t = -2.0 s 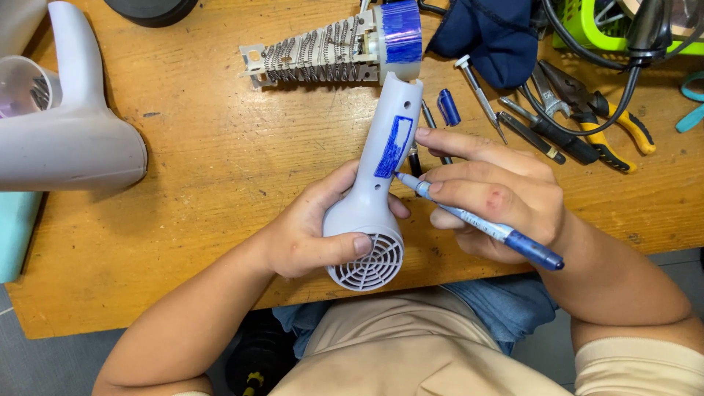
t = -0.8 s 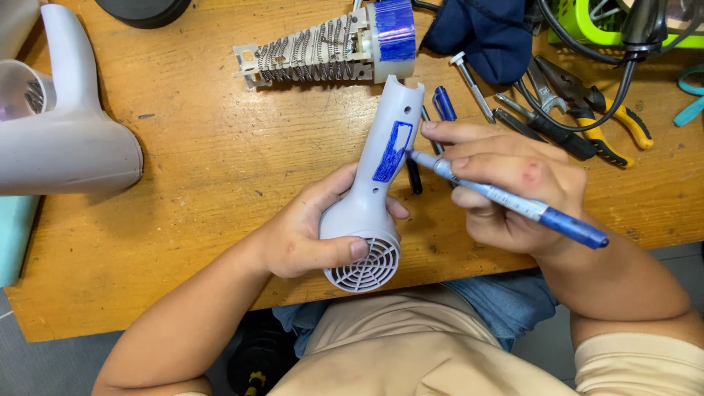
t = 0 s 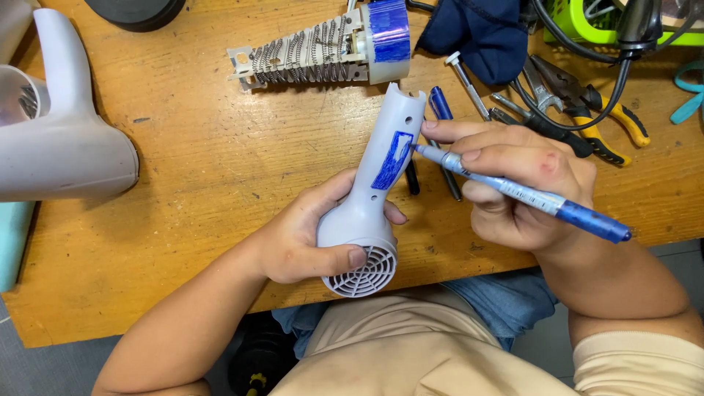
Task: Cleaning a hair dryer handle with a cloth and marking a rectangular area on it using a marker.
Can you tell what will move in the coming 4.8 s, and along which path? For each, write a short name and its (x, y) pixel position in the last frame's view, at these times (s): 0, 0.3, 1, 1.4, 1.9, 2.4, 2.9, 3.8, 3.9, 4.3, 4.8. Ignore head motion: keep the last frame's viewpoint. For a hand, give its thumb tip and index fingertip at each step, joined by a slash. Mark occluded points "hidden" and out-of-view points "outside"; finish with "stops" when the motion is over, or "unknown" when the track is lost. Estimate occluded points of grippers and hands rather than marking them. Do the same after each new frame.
right hand: (469, 177)/(472, 159) (471, 177)/(476, 154) (476, 170)/(483, 154) (462, 185)/(458, 173) (463, 193)/(458, 171) (461, 192)/(453, 169) (466, 180)/(459, 165) (463, 187)/(457, 165) (467, 165)/(470, 154) (469, 170)/(470, 159) (460, 189)/(456, 166)

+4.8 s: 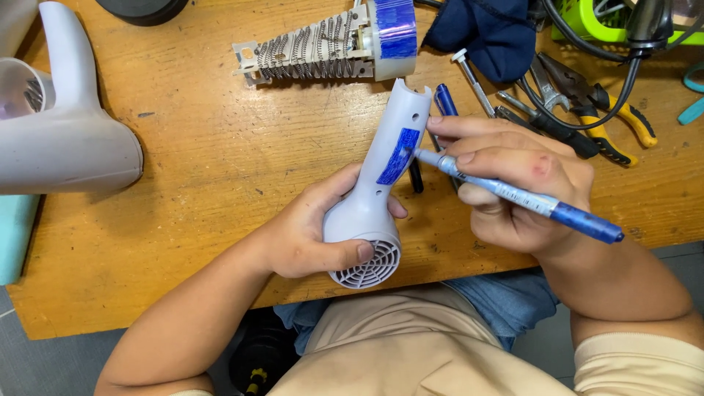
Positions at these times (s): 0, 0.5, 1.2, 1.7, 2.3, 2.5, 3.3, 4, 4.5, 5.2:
lavender hair dryer handle shell with round grille: (373, 195) (374, 195) (373, 199) (374, 199) (373, 197) (371, 196) (344, 237) (340, 185) (339, 181) (313, 154)
blue marker pen: (516, 194) (513, 191) (518, 188) (517, 191) (510, 196) (503, 202) (447, 173) (461, 147) (460, 150) (451, 155)
left hand: (371, 252)/(394, 181) (372, 252)/(392, 185) (368, 257)/(394, 183) (369, 257)/(394, 179) (368, 254)/(393, 179) (367, 252)/(392, 172) (309, 251)/(379, 209) outside outside (339, 166)/(349, 105)
right hand: (467, 186)/(462, 164) (468, 175)/(463, 161) (476, 182)/(470, 162) (472, 183)/(469, 166) (468, 203)/(458, 173) (457, 210)/(449, 176) (413, 225)/(417, 185) (414, 189)/(438, 149) (410, 191)/(436, 152) (392, 182)/(429, 157)

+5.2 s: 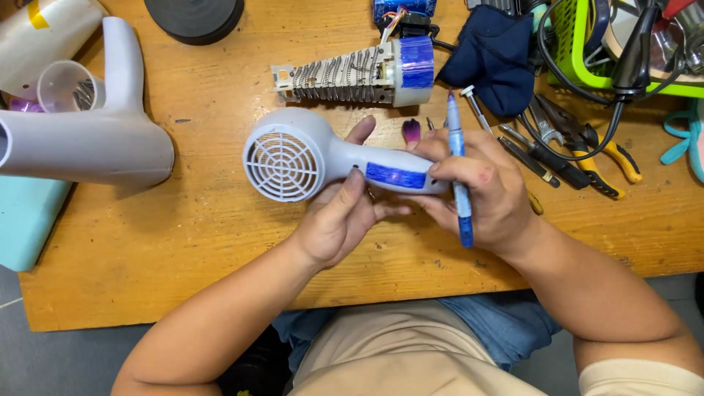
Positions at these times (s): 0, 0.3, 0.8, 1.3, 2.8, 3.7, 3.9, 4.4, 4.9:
lavender hair dryer handle shell with round grille: (336, 163) (316, 154) (319, 158) (320, 158) (319, 158) (319, 157) (322, 158) stops
blue marker pen: (459, 169) (521, 188) (501, 197) (496, 200) (488, 203) (476, 209) (481, 205) (483, 204) (485, 199)
left hand: (358, 175)/(368, 124) (341, 160)/(354, 127) (347, 165)/(355, 132) (348, 164)/(357, 131) (349, 164)/(354, 131) (351, 162)/(354, 127) (352, 163)/(356, 129) (355, 164)/(361, 129) (359, 168)/(360, 124)
right hand: (405, 192)/(440, 169) (496, 196)/(485, 155) (469, 197)/(456, 173) (462, 198)/(449, 177) (455, 200)/(442, 181) (445, 210)/(434, 184) (449, 204)/(440, 186) (451, 200)/(440, 181) (453, 194)/(442, 175)

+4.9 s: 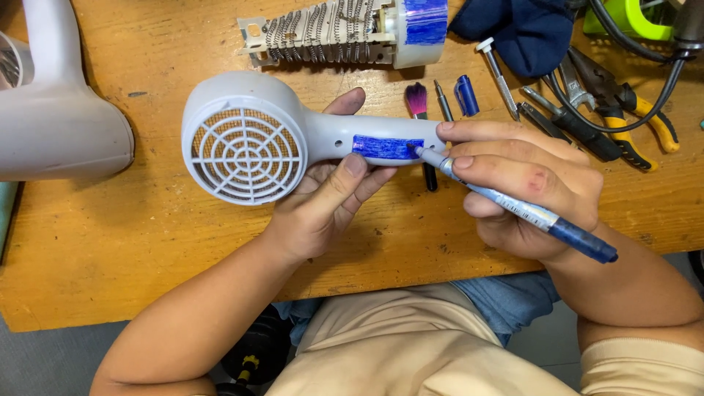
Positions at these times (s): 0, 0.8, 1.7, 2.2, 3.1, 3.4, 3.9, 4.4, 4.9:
lavender hair dryer handle shell with round grille: (313, 139) (321, 140) (346, 152) (328, 127) (328, 149) (320, 156) stops
blue marker pen: (515, 202) (511, 205) (490, 213) (588, 195) (555, 152) (560, 134) (553, 146) (590, 83) (493, 71)
left hand: (354, 155)/(354, 96) (366, 167)/(363, 106) (392, 182)/(387, 121) (386, 184)/(375, 117) (329, 227)/(285, 172) unknown
right hand: (474, 196)/(458, 168) (467, 209)/(453, 170) (456, 221)/(437, 182) (553, 197)/(536, 161) (516, 154)/(501, 134) (519, 131)/(510, 116) (506, 145)/(498, 133) (548, 82)/(524, 80) (465, 113)/(471, 88)

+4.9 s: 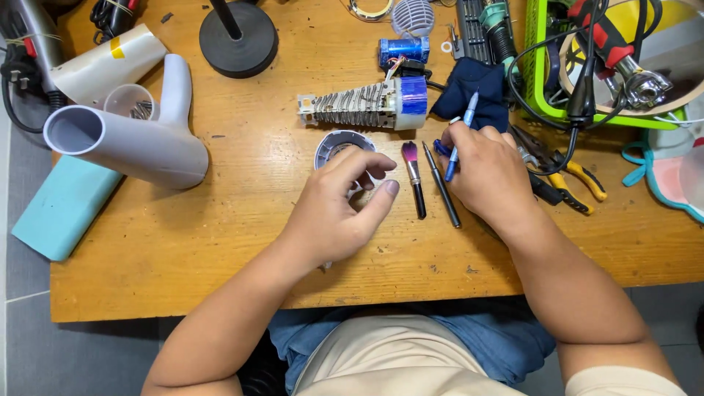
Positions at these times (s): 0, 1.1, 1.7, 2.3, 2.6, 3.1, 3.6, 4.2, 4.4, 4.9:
lavender hair dryer handle shell with round grille: (342, 176) (342, 176) (342, 176) (342, 176) (341, 191) (352, 200) (360, 201) (381, 161) (383, 161) (378, 171)
blue marker pen: (461, 135) (472, 155) (457, 161) (427, 202) (445, 165) stops
blue marker cap: (442, 147) (381, 162) (386, 169) (394, 180) (445, 128) (443, 139) stops
dark navy cloth: (473, 91) (473, 91) (473, 91) (473, 91) (473, 91) (470, 88) (471, 101) (427, 165) (418, 190) (427, 208)
left hand: (392, 185)/(395, 167) (373, 175)/(379, 153) (380, 179)/(389, 159) (384, 191)/(380, 141) (358, 159)/(312, 107) (349, 167)/(309, 102) (347, 170)/(339, 164) (354, 163)/(360, 135) (362, 175)/(362, 138) (357, 189)/(350, 133)
right hand: (444, 162)/(447, 144) (518, 198)/(448, 176) (497, 193)/(435, 177) (460, 211)/(431, 195) (481, 178)/(440, 144) (474, 132)/(476, 102) (526, 114)/(527, 115) (459, 211)/(452, 206) (418, 190)/(433, 159) (440, 197)/(428, 186)

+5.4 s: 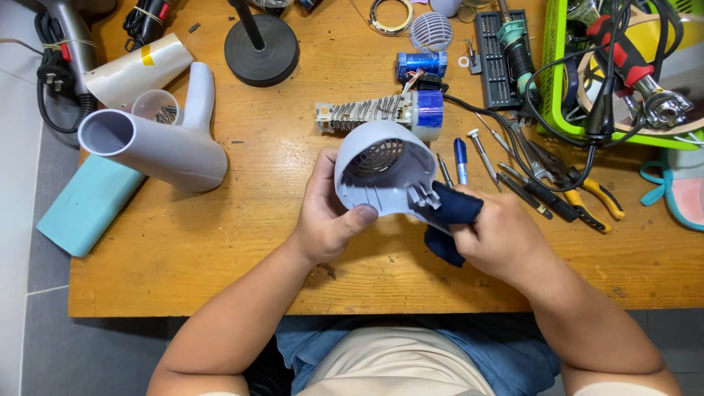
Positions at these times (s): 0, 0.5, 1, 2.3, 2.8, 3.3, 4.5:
lavender hair dryer handle shell with round grille: (396, 185) (367, 194) (344, 168) (415, 197) (420, 199) (432, 205) (399, 193)
dark navy cloth: (451, 220) (421, 231) (408, 215) (459, 199) (473, 199) (504, 197) (563, 168)
left hand: (373, 209)/(359, 160) (416, 230)/(434, 193) (383, 203)/(380, 165) (419, 229)/(401, 237) (422, 232)/(401, 233) (418, 235)/(396, 223) (385, 224)/(376, 209)
right hand: (456, 209)/(449, 207) (424, 230)/(412, 246) (402, 253)/(398, 243) (417, 259)/(427, 237) (438, 246)/(433, 236) (443, 245)/(435, 229) (580, 149)/(593, 154)

